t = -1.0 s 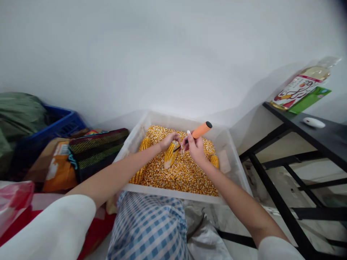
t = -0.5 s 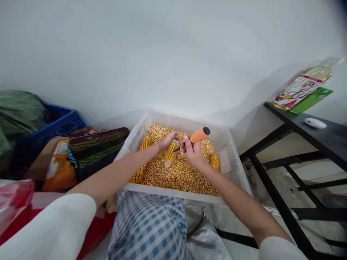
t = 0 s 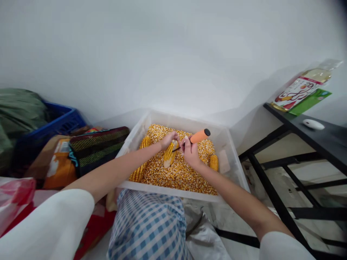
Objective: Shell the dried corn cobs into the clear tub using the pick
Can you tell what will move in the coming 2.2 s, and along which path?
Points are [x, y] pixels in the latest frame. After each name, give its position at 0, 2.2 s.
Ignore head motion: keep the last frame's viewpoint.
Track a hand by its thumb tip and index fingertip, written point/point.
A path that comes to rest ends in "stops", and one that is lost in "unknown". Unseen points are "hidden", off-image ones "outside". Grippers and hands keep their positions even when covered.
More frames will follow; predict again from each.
orange-handled pick: [194, 139] [185, 136]
right hand: [186, 139]/[183, 146] [179, 140]/[179, 144]

